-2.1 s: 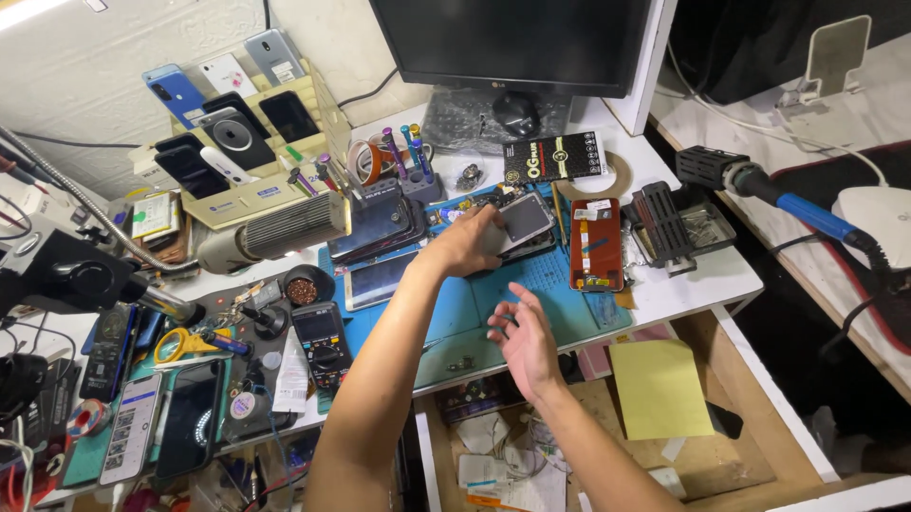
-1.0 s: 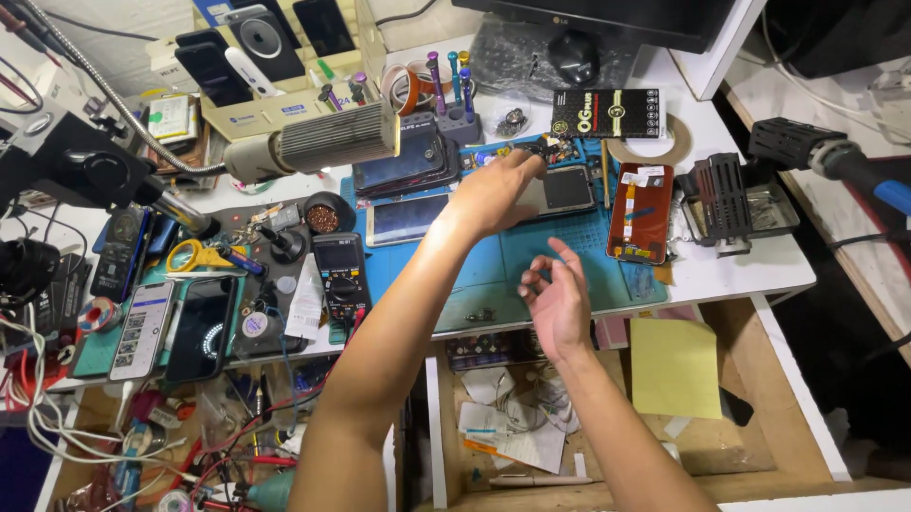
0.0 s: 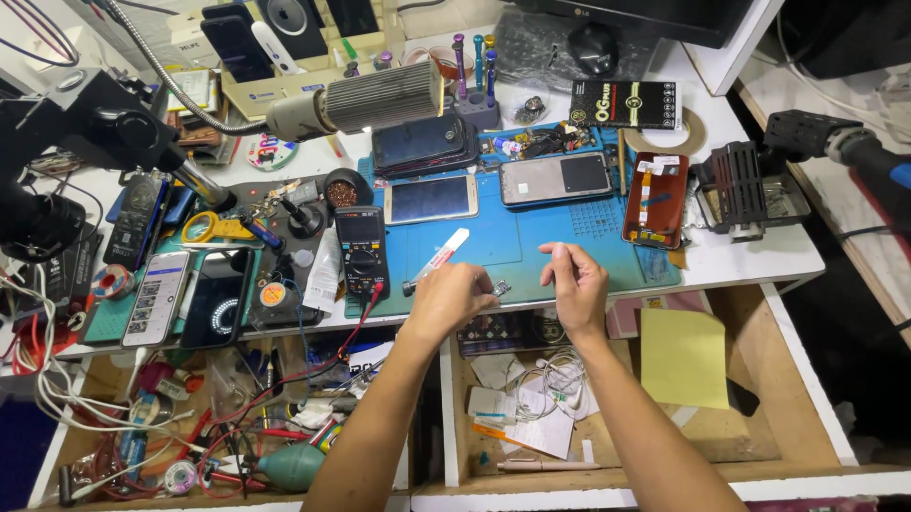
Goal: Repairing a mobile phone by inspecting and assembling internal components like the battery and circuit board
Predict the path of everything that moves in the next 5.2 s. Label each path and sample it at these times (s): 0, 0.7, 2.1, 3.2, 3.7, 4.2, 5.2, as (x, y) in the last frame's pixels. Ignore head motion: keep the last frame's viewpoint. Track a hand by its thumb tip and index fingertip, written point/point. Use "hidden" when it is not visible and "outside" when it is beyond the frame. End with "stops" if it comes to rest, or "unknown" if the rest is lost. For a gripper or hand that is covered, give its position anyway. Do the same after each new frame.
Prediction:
small green circuit board: (500, 289) (528, 260) (522, 265) (520, 265) (542, 254) (550, 248) (517, 262)
left hand: (491, 302)/(485, 294) (525, 266)/(525, 270) (514, 271)/(519, 272) (513, 272)/(519, 274) (533, 257)/(537, 265) (529, 206)/(527, 209) (514, 269)/(512, 247)
right hand: (558, 245)/(539, 251) (528, 255)/(522, 270) (524, 264)/(519, 275) (525, 264)/(521, 277) (548, 249)/(540, 265) (559, 245)/(550, 260) (523, 260)/(520, 279)

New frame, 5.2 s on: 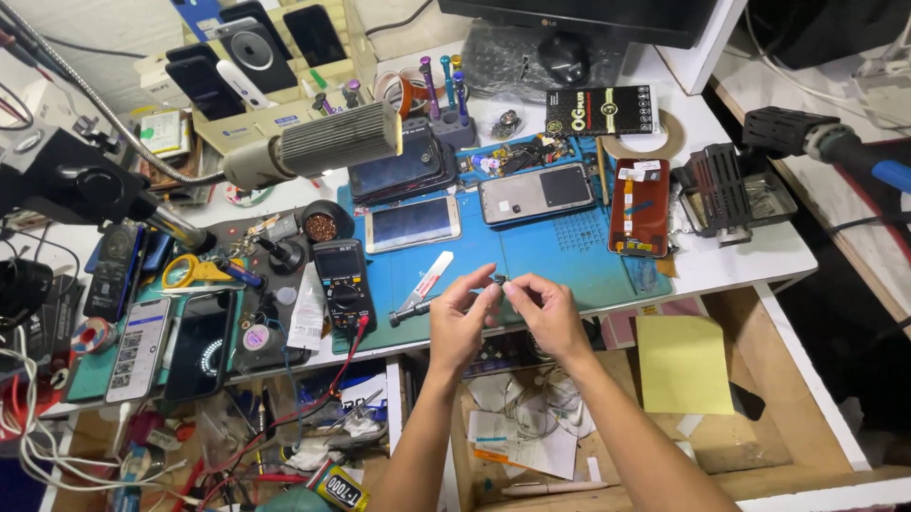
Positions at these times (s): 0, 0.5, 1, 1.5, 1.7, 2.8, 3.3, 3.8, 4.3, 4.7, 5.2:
left hand: (497, 289)/(493, 267) (491, 294)/(489, 284) (485, 290)/(483, 284) (481, 293)/(483, 287) (485, 293)/(485, 283) (675, 241)/(626, 183) (495, 248)/(502, 238) (483, 286)/(487, 279) (480, 286)/(486, 287) (480, 287)/(487, 295) (484, 292)/(488, 297)
right hand: (504, 280)/(503, 299) (507, 283)/(503, 297) (495, 293)/(491, 296) (490, 300)/(488, 300) (492, 295)/(489, 297) (498, 295)/(499, 300) (518, 278)/(514, 281) (500, 292)/(497, 290) (495, 292)/(492, 291) stops

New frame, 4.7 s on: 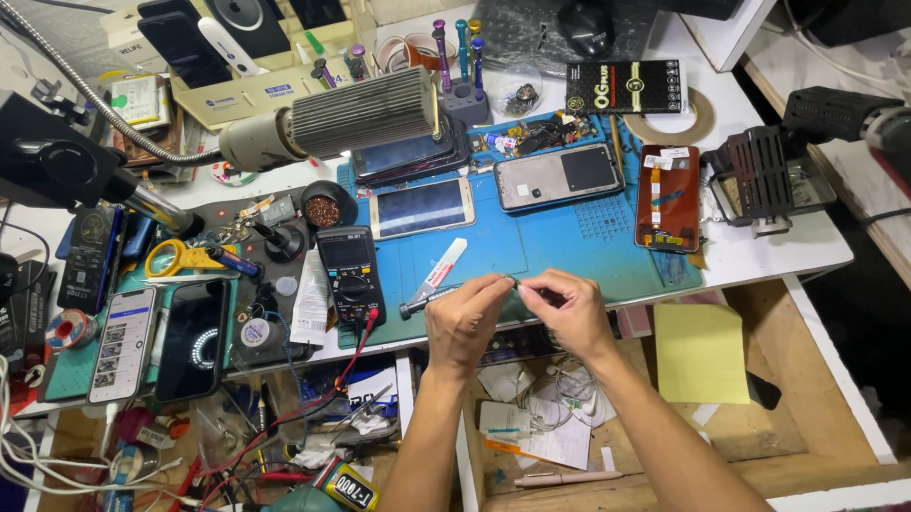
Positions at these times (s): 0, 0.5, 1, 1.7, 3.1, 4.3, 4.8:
small green circuit board: (515, 283) (513, 284) (513, 285) (514, 282) (528, 264) (548, 260) (552, 252)
left hand: (504, 281)/(511, 290) (509, 287)/(513, 293) (508, 286)/(512, 293) (506, 285)/(505, 290) (489, 283)/(497, 283) (507, 251)/(505, 254) (514, 175)/(513, 178)
right hand: (520, 290)/(515, 290) (521, 289)/(515, 291) (521, 292)/(515, 292) (522, 290)/(517, 291) (540, 273)/(534, 273) (558, 266)/(552, 266) (567, 260)/(555, 264)

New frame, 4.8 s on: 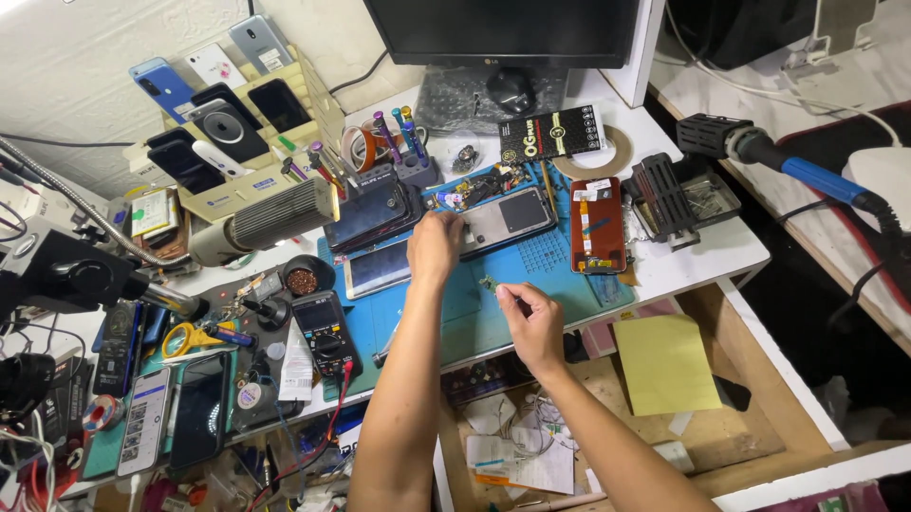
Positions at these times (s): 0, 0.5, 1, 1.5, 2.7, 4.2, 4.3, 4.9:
small green circuit board: (488, 284) (485, 286) (477, 295) (478, 302) (474, 300) (471, 302) (472, 301) (464, 312)
orange-backed phone screen: (596, 225) (596, 225) (596, 225) (596, 225) (602, 201) (509, 213) stops
left hand: (459, 222)/(460, 224) (437, 210)/(443, 201) (421, 254)/(429, 247) (505, 221)/(512, 213) (631, 220)/(576, 182) (485, 245)/(499, 171) (480, 219)/(480, 162) (450, 322)/(449, 304)
right hand: (501, 289)/(493, 294) (496, 290)/(493, 287) (487, 302)/(487, 293) (482, 305)/(484, 303) (490, 301)/(504, 312) (482, 303)/(481, 304) (483, 300)/(482, 301) (478, 307)/(478, 307)

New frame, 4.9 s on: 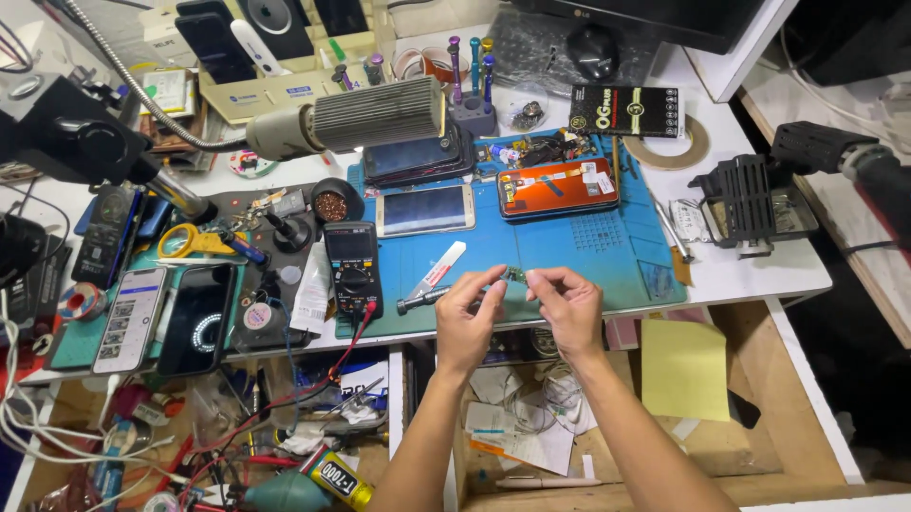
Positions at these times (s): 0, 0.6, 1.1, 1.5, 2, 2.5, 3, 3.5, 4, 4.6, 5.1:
left hand: (502, 283)/(504, 264) (499, 286)/(504, 279) (496, 287)/(501, 275) (508, 293)/(499, 267) (505, 290)/(500, 272) (503, 290)/(500, 271) (509, 294)/(502, 277) (525, 305)/(511, 296) (513, 299)/(510, 303) (498, 295)/(503, 296) (503, 289)/(505, 292)
right hand: (528, 275)/(528, 274) (530, 274)/(526, 273) (527, 281)/(527, 272) (531, 277)/(532, 266) (536, 273)/(535, 257) (534, 274)/(530, 264) (539, 275)/(534, 264) (544, 279)/(533, 270) (543, 277)/(528, 276) (542, 282)/(520, 280) (547, 282)/(532, 284)

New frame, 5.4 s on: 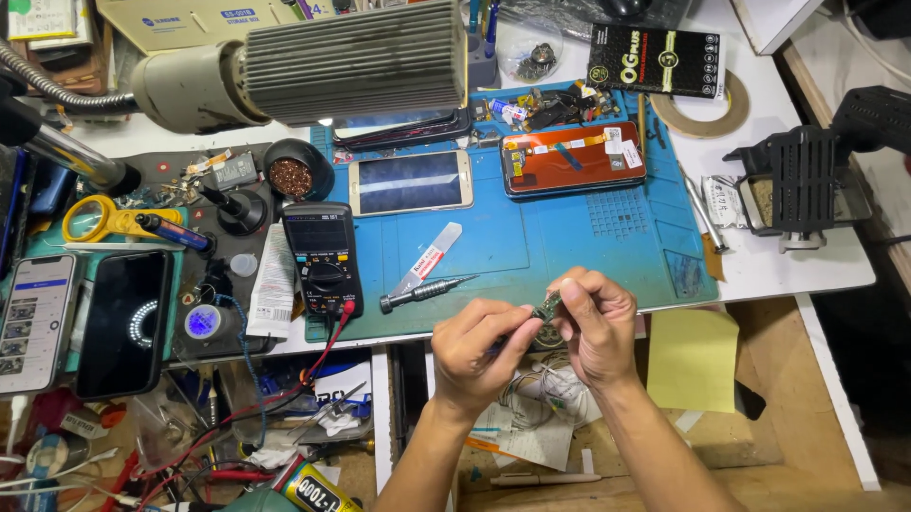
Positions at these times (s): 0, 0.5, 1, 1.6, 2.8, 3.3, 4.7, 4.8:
small green circuit board: (548, 307) (558, 319) (549, 325) (539, 318) (559, 329) (561, 327) (551, 314) (551, 316)
left hand: (533, 317)/(531, 317) (553, 332)/(546, 325) (563, 345)/(542, 294) (560, 342)/(531, 294) (540, 322)/(543, 318) (542, 325)/(542, 318) (531, 317)/(533, 324) (532, 317)/(534, 326)
right hand: (567, 281)/(569, 307) (565, 283)/(574, 313) (541, 295)/(560, 329) (552, 310)/(562, 340) (589, 301)/(563, 336) (597, 302)/(559, 332) (577, 290)/(549, 338) (576, 290)/(552, 340)

